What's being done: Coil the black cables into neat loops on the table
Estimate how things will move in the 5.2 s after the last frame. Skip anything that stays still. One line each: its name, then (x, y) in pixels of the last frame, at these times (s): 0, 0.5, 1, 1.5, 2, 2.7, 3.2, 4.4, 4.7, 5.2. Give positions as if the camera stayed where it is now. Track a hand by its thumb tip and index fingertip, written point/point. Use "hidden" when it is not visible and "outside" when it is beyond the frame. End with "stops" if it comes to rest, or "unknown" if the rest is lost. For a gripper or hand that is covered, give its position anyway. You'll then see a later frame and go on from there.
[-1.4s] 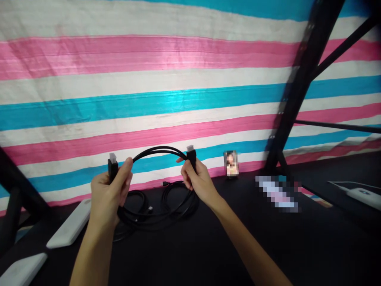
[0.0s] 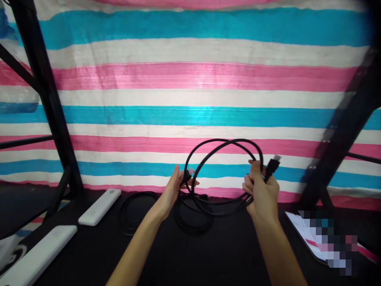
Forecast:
black HDMI cable: (221, 178) (230, 179) (211, 194) (205, 197) (197, 195) (200, 194) (199, 197) (196, 209) (197, 201) (196, 206)
left hand: (177, 165)/(197, 173) (181, 172)/(190, 175) (173, 163)/(190, 177) (189, 178)/(191, 177) (182, 170)/(179, 186) (180, 167)/(180, 180) (190, 177)/(186, 190) (189, 185)/(185, 186) (182, 189)/(180, 193) (183, 195)/(181, 194)
right hand: (255, 159)/(248, 162) (261, 158)/(254, 162) (226, 167)/(221, 170) (223, 170)/(217, 174) (209, 175)/(210, 180) (215, 172)/(210, 182) (207, 178)/(200, 181) (198, 186)/(205, 196) (207, 180)/(206, 187) (204, 188)/(204, 198)

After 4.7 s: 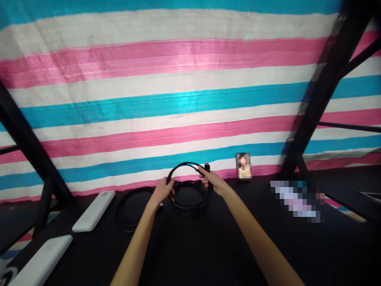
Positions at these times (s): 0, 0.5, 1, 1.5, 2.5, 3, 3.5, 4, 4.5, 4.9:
black HDMI cable: (189, 188) (190, 193) (188, 194) (189, 195) stops
black HDMI cable: (136, 208) (136, 208) (136, 208) (136, 208) (137, 202) (137, 198) (154, 185) (162, 184) (178, 188) (182, 186)
left hand: (176, 179)/(174, 183) (178, 185)/(176, 184) (174, 191)/(175, 186) (175, 192)/(176, 190) unknown
right hand: (199, 166)/(199, 173) (198, 174)/(198, 184) (196, 176)/(197, 181) (197, 178)/(200, 186) (206, 167)/(207, 166) (195, 169)/(193, 170) (198, 158)/(178, 162) (196, 157)/(186, 163) (205, 157)/(204, 166) (213, 150)/(206, 156)

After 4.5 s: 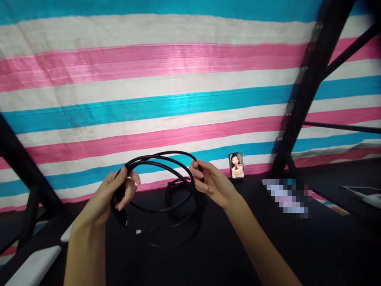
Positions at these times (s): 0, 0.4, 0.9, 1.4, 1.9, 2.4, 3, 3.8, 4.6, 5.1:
black HDMI cable: (160, 195) (161, 192) (173, 172) (173, 173) (192, 176) (200, 174) (186, 180) (167, 191) (181, 192) (170, 177)
left hand: (126, 166)/(137, 181) (126, 157)/(143, 161) (129, 157)/(136, 164) (147, 175)/(138, 157) (127, 162)/(139, 168) (125, 160)/(133, 167) (98, 158)/(104, 165) (123, 157)/(132, 167) (171, 177)/(165, 160) (145, 160)/(137, 181)
right hand: (195, 160)/(195, 168) (202, 153)/(197, 158) (225, 142)/(218, 143) (231, 143)/(228, 138) (266, 138)/(248, 127) (274, 138)/(261, 126) (246, 146)/(234, 137) (190, 162)/(175, 162) (188, 172)/(180, 160) (184, 167)/(181, 167)

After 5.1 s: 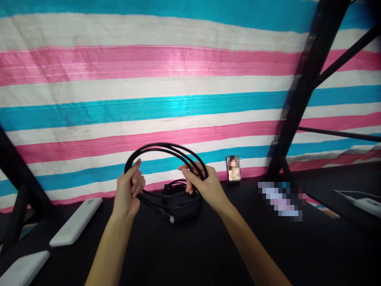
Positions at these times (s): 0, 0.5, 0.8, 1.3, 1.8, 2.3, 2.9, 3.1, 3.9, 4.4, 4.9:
black HDMI cable: (167, 180) (179, 171) (178, 171) (176, 178) (182, 163) (175, 191) (175, 203) (176, 200) (177, 192) (179, 196) (180, 197)
left hand: (142, 161)/(133, 183) (160, 165)/(153, 187) (161, 166)/(160, 184) (168, 172)/(169, 184) (170, 167)/(175, 177) (163, 171)/(150, 184) (175, 178)/(160, 189) (173, 176)/(160, 185) (170, 182)/(165, 190) (170, 198)/(164, 201) (167, 195)/(160, 200)
right hand: (182, 169)/(178, 169) (208, 159)/(217, 179) (210, 165)/(216, 187) (196, 182)/(214, 202) (205, 159)/(211, 182) (182, 170)/(188, 153) (178, 175)/(173, 171) (176, 176)/(174, 174) (189, 177)/(189, 179) (189, 186)/(189, 183) (193, 187)/(192, 183)

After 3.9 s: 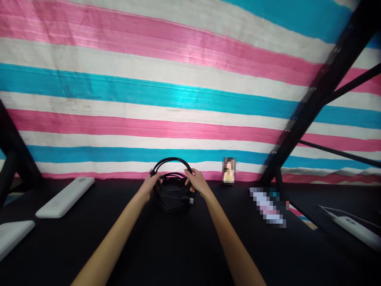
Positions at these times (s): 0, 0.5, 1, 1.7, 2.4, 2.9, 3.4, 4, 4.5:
left hand: (166, 173)/(160, 179) (164, 188)/(158, 190) (161, 185)/(153, 188) (159, 179)/(151, 187) (144, 202)/(136, 198) (141, 206)/(136, 196) (139, 205)/(136, 195) (139, 206)/(137, 196) (143, 200)/(138, 193)
right hand: (185, 170)/(185, 173) (184, 179)/(184, 177) (188, 181)/(187, 177) (189, 179)/(189, 175) (199, 202)/(197, 188) (196, 210)/(193, 185) (194, 208)/(204, 182) (193, 208)/(204, 182) (201, 178)/(201, 185)

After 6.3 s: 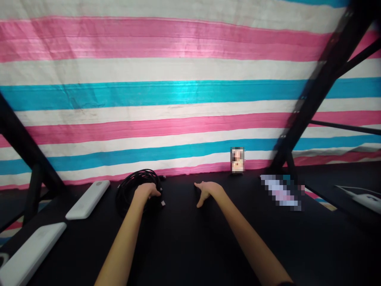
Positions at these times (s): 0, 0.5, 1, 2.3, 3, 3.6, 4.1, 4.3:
black HDMI cable: (139, 191) (137, 189) (134, 193) (139, 191) (122, 185) (164, 175) (174, 158) (184, 155)
left hand: (159, 196)/(155, 196) (139, 181)/(140, 182) (153, 193)/(148, 195) (132, 178)/(128, 174) (119, 159)/(115, 162) (124, 143)/(128, 152) (88, 139)/(98, 152) (66, 144)/(76, 154)
right hand: (199, 211)/(195, 182) (198, 209)/(195, 182) (205, 213)/(196, 186) (202, 211)/(196, 186) (201, 210)/(196, 186) (181, 168)/(172, 161) (239, 138)/(231, 140) (269, 131)/(262, 125)

